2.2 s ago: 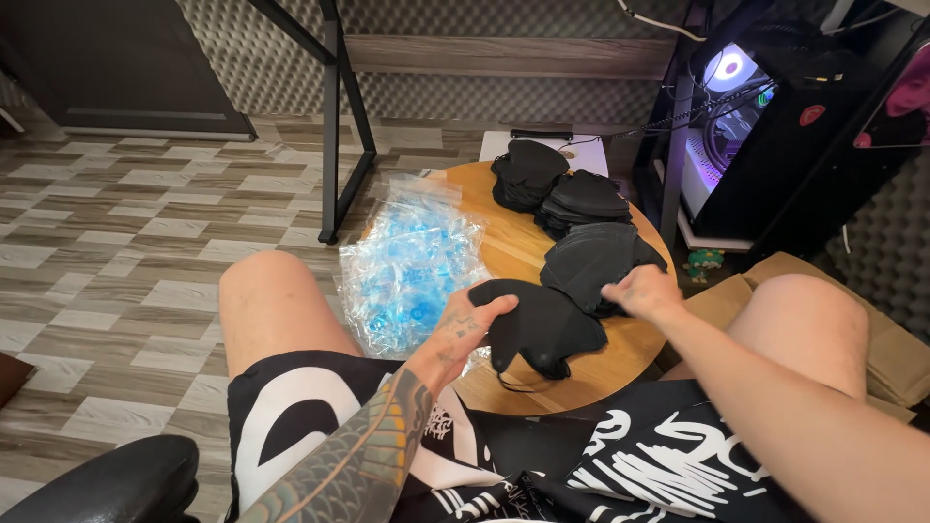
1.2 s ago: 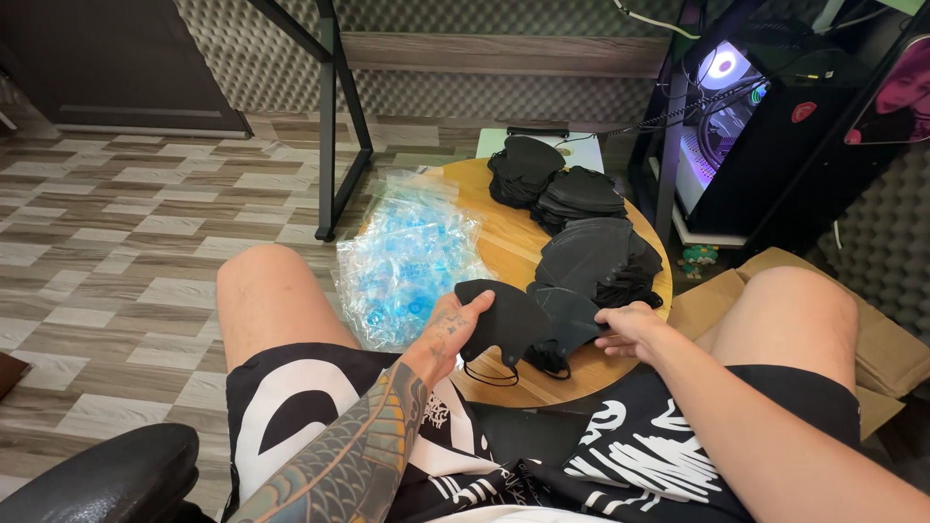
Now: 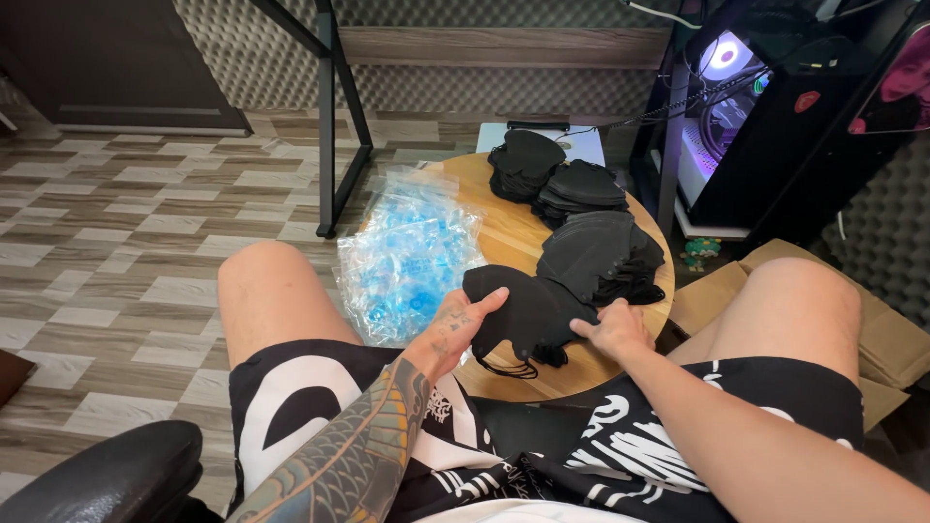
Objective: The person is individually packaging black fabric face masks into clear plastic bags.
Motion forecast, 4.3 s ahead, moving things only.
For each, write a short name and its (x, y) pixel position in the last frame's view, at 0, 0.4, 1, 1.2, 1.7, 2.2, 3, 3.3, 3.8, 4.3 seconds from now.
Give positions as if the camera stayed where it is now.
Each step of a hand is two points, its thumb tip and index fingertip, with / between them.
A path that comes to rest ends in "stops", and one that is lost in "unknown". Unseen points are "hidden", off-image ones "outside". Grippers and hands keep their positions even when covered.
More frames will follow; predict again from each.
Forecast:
black face mask: (570, 312) (566, 312) (568, 301) (570, 290) (535, 276) hidden hidden hidden hidden hidden
black face mask: hidden hidden hidden hidden hidden (571, 309) (573, 302) (572, 307) (535, 291) hidden
left hand: (512, 288)/(502, 291) (500, 291)/(489, 295) (505, 289)/(494, 293) (497, 288)/(488, 294) (491, 254)/(467, 281) (516, 276)/(508, 282) (506, 280)/(501, 286) (493, 280)/(487, 285) (478, 242)/(487, 270) (492, 281)/(474, 288)
right hand: (572, 324)/(601, 317) (587, 326)/(588, 326) (582, 319)/(592, 320) (588, 302)/(591, 293) (571, 261)/(567, 267) (582, 304)/(591, 314) (586, 318)/(594, 318) (604, 297)/(607, 289) (558, 281)/(564, 275) (590, 317)/(593, 323)

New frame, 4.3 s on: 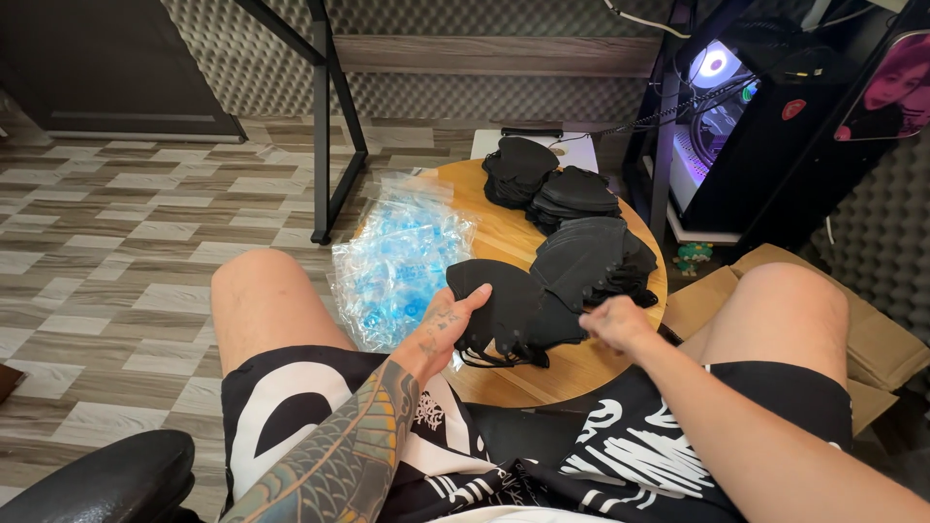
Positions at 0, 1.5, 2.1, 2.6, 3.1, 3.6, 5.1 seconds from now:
black face mask: hidden (575, 287) (576, 312) (579, 268) hidden hidden hidden
left hand: (487, 286)/(469, 293) (495, 289)/(475, 293) (490, 286)/(474, 295) (462, 284)/(437, 298) (505, 281)/(490, 284) (491, 291)/(477, 296) (491, 253)/(465, 284)
right hand: (584, 321)/(587, 327) (609, 313)/(609, 318) (611, 289)/(601, 286) (617, 243)/(609, 235) (563, 267)/(570, 273) (594, 301)/(615, 297) (531, 318)/(531, 329)

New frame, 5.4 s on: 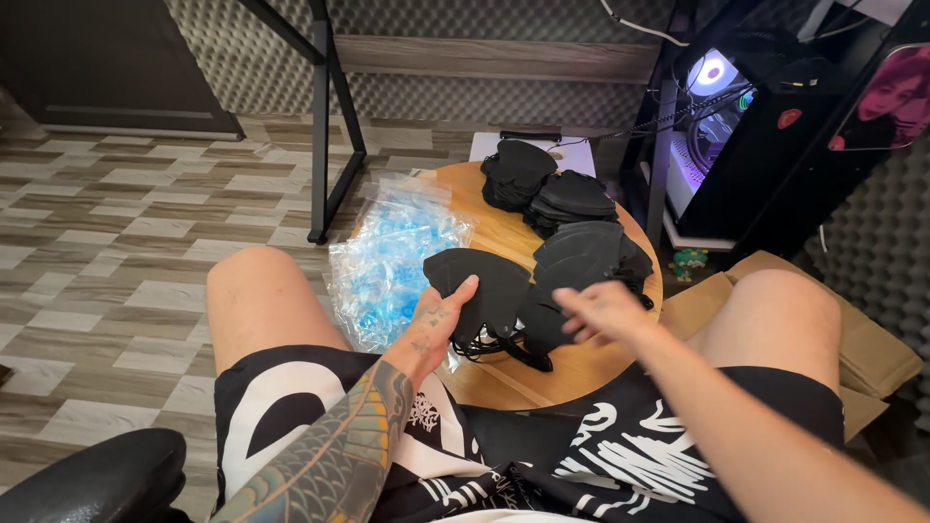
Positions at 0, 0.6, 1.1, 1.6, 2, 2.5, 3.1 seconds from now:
black face mask: hidden (563, 291) (562, 294) (530, 303) hidden hidden hidden
black face mask: hidden hidden hidden hidden hidden (550, 316) (568, 279)
left hand: (477, 280)/(448, 290) (471, 287)/(453, 297) (470, 289)/(451, 301) (479, 259)/(462, 289) (507, 282)/(484, 290) (491, 274)/(472, 285) (484, 278)/(460, 289)
right hand: (556, 289)/(566, 312) (587, 283)/(594, 284) (584, 300)/(598, 295) (563, 277)/(576, 284) (514, 317)/(520, 335) (561, 331)/(588, 321) (591, 283)/(592, 277)

